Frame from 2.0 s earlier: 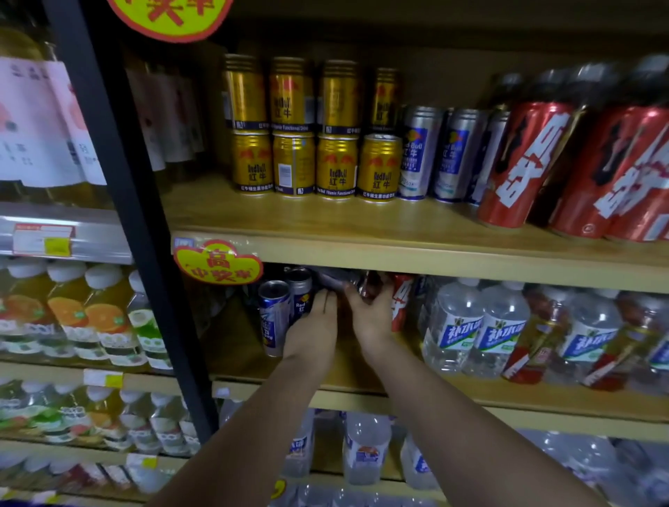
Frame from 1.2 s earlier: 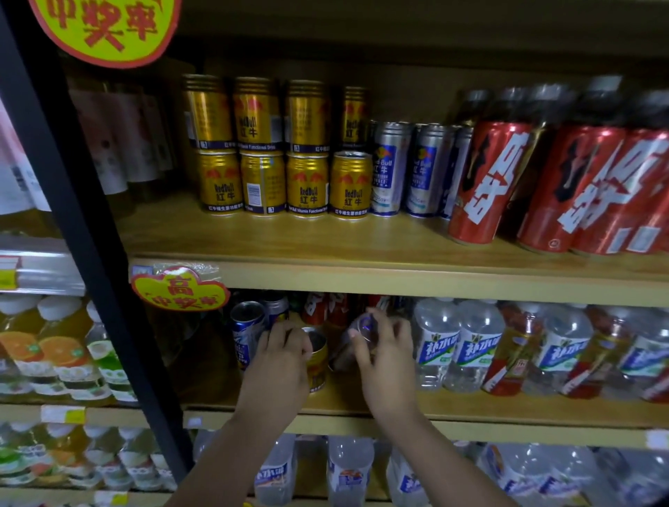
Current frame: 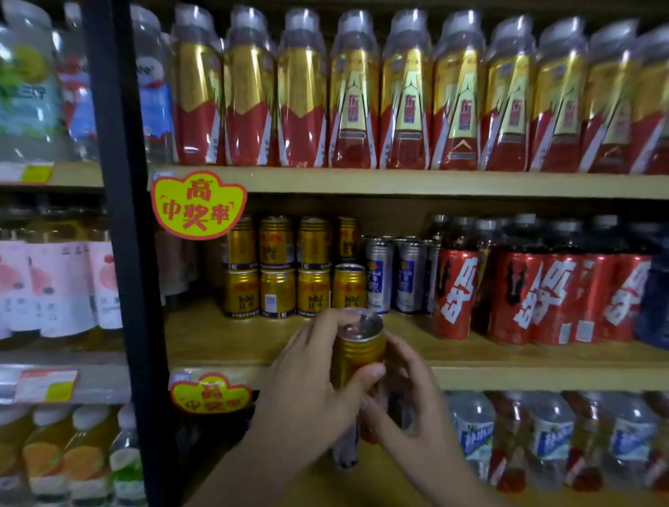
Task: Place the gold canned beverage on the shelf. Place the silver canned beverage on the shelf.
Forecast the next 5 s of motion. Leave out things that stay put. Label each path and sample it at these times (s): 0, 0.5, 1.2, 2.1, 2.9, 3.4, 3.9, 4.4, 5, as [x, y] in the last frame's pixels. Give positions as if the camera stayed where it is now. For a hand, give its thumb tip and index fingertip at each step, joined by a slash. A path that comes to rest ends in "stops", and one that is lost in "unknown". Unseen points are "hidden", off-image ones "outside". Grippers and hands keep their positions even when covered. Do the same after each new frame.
gold Red Bull can: [359, 355] [355, 246] [355, 249] [350, 247] stops
silver Red Bull can: [346, 447] [346, 447] [346, 447] [346, 447] [346, 447] [344, 439] [343, 431] [354, 448] [353, 447]
silver Red Bull can: [258, 440] [258, 440] [258, 440] [258, 440] [258, 440] [262, 437] [266, 434] [285, 457] [298, 462]
red energy drink can: [456, 294] [456, 294] [456, 294] [457, 292] [257, 295] stops
red energy drink can: [514, 297] [514, 297] [514, 297] [505, 297] [291, 295] [295, 291] stops
left hand: [383, 371]/[363, 323] [354, 256]/[345, 225] [358, 255]/[348, 218] [471, 306]/[455, 245] [270, 305]/[240, 238] [279, 426]/[281, 409] [276, 443]/[265, 417] [307, 500]/[283, 466] [311, 459]/[292, 417]
right hand: [355, 395]/[379, 330] [346, 268]/[366, 232] [348, 272]/[376, 241] [495, 297]/[506, 255] [274, 281]/[294, 248] [332, 413]/[328, 381] [342, 440]/[345, 396] [341, 450]/[356, 407] [341, 454]/[363, 404]

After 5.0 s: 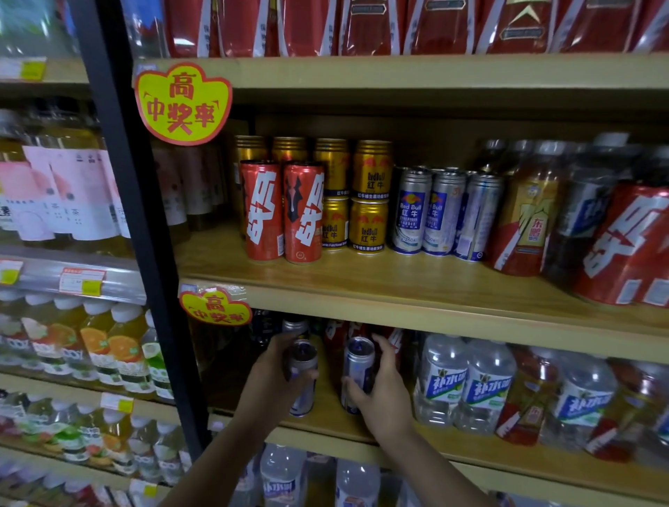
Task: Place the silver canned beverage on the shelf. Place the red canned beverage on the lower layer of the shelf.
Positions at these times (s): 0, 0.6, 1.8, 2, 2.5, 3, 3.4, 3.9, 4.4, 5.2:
silver Red Bull can: [358, 373] [373, 402] [443, 225] stops
silver Red Bull can: [302, 376] [340, 410] [413, 224] [412, 223] [408, 218] stops
silver Red Bull can: [295, 327] [295, 327] [295, 327] [295, 327] [295, 327] [295, 348] [303, 375] [495, 268] [493, 223] [482, 228]
left hand: [314, 376]/[298, 337] [362, 415]/[343, 366] [424, 235]/[408, 173] [422, 238]/[406, 175] [344, 388]/[345, 374] [300, 345]/[292, 311] [313, 387]/[306, 368] [499, 284]/[502, 228] [494, 222]/[488, 186] [663, 247]/[643, 190]
right hand: [344, 377]/[373, 336] [363, 406]/[377, 361] [427, 247]/[461, 176] [426, 244]/[466, 173] [364, 380]/[359, 330] [307, 382]/[328, 342] [305, 391]/[301, 365] [464, 306]/[499, 265] [489, 257]/[511, 219] outside

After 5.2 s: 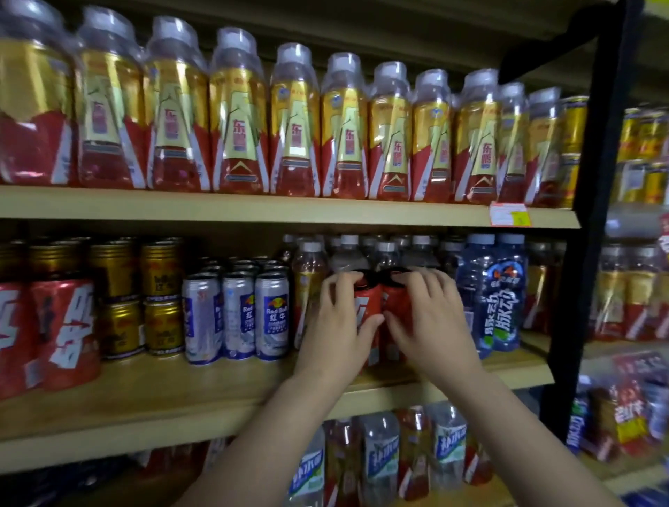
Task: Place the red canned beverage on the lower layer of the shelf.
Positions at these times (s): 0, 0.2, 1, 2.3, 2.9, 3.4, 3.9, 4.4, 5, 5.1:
red energy drink can: [67, 332] [67, 332] [67, 332] [67, 332] [67, 332] [67, 332] [67, 332] [67, 332] [77, 328] [80, 329]
red energy drink can: [366, 319] [339, 332] outside [135, 478] stops
red energy drink can: [397, 319] [390, 329] outside [178, 470] stops
red energy drink can: [429, 307] [429, 307] [429, 307] [429, 307] [429, 307] [429, 307] [437, 296] [344, 307] [158, 326] [161, 326]
left hand: [381, 316]/[359, 277] [355, 346]/[333, 305] outside/[120, 477] [144, 505]/[136, 490] outside/[161, 496] [275, 494]/[285, 479] [432, 288]/[429, 254] [338, 302]/[342, 271] [97, 304]/[62, 269] [95, 311]/[61, 275]
right hand: [388, 313]/[397, 282] [373, 346]/[382, 302] outside/[146, 483] [182, 489]/[193, 492] outside/[181, 499] [309, 459]/[303, 451] [429, 316]/[448, 288] [330, 332]/[358, 279] [129, 340]/[166, 275] [132, 342]/[170, 277]

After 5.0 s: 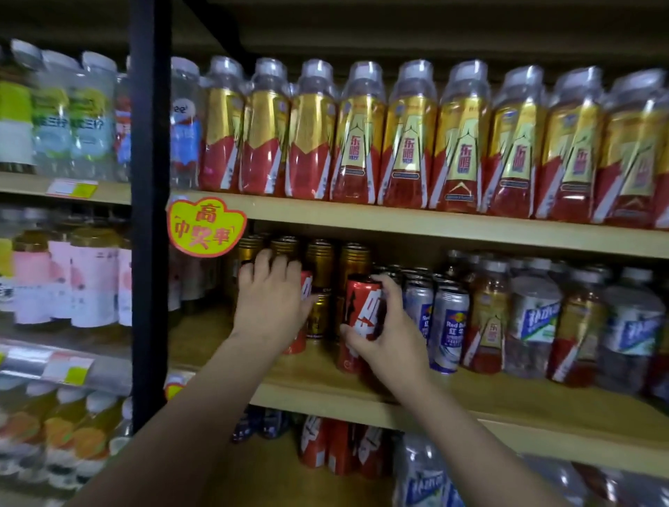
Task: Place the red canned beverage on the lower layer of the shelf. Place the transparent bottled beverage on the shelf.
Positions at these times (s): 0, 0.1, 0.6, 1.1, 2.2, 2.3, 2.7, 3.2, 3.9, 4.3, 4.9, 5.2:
red energy drink can: [256, 303] [256, 303] [256, 303] [256, 303] [256, 303] [256, 303] [256, 303] [262, 309] [310, 490] [308, 455] [314, 454] [327, 455]
red energy drink can: [298, 312] [299, 313] [325, 365] [335, 490] [347, 464] stops
red energy drink can: [361, 322] [362, 323] [385, 368] [372, 488] [372, 475] [371, 473] [375, 472] stops
left hand: [314, 295]/[293, 264] [310, 300]/[292, 269] [342, 372]/[322, 325] [354, 495]/[337, 456] [350, 474]/[347, 421] [345, 469]/[343, 414] [286, 383]/[295, 363] [274, 306]/[265, 267] outside/[297, 450] [321, 459]/[299, 419] [323, 462]/[300, 423] [351, 467]/[333, 422]
right hand: [340, 330]/[371, 280] [341, 331]/[372, 282] [363, 397]/[405, 332] outside/[377, 458] [382, 479]/[377, 444] [382, 461]/[375, 428] [316, 415]/[309, 385] [272, 358]/[292, 317] outside outside/[320, 468] outside/[325, 471] outside/[369, 506]

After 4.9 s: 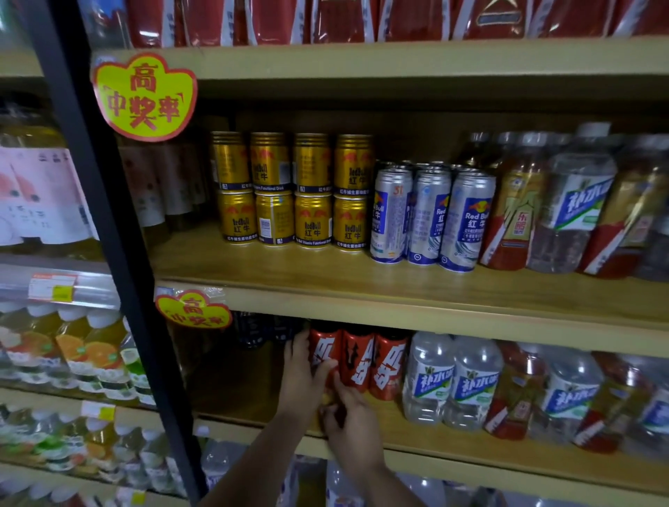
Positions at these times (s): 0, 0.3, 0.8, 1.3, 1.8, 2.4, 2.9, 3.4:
clear bottle with gold-red label: [514, 392] [514, 392] [514, 392] [525, 397] [517, 391] [529, 350] [385, 221] [382, 218]
clear bottle with gold-red label: [607, 404] [607, 404] [607, 404] [604, 406] [647, 429] outside [457, 214] [483, 203]
left hand: [333, 361]/[308, 329] [359, 364]/[339, 325] [515, 379]/[498, 337] [552, 444]/[552, 381] [559, 438]/[561, 378] [637, 404]/[592, 266] [420, 178]/[380, 133] [431, 216]/[389, 160]
right hand: [329, 408]/[335, 369] [392, 424]/[377, 396] [525, 397]/[542, 361] [623, 409]/[636, 361] [632, 462]/outside [656, 384]/outside [442, 187]/[466, 152] [488, 208]/[538, 157]

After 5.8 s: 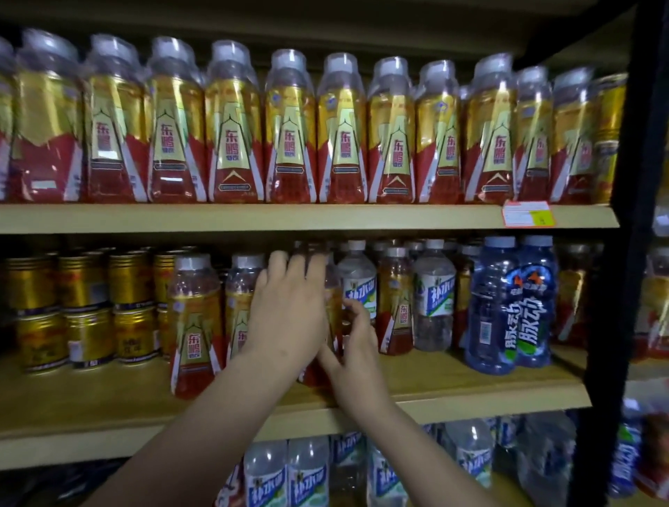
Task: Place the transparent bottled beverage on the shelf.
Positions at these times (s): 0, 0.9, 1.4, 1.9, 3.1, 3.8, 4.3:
blue Mizone bottle: [493, 304] [483, 301] [380, 361] hidden outside [38, 502] [38, 502]
blue Mizone bottle: [534, 300] [524, 302] [460, 353] outside [85, 500] [95, 495] [95, 495]
left hand: [318, 295]/[313, 256] [508, 329]/[458, 277] [403, 411]/[356, 327] unknown
right hand: [244, 338]/[272, 293] [509, 322]/[538, 301] [426, 404]/[453, 341] outside outside/[122, 474] outside/[127, 504] [389, 403]/[383, 385]

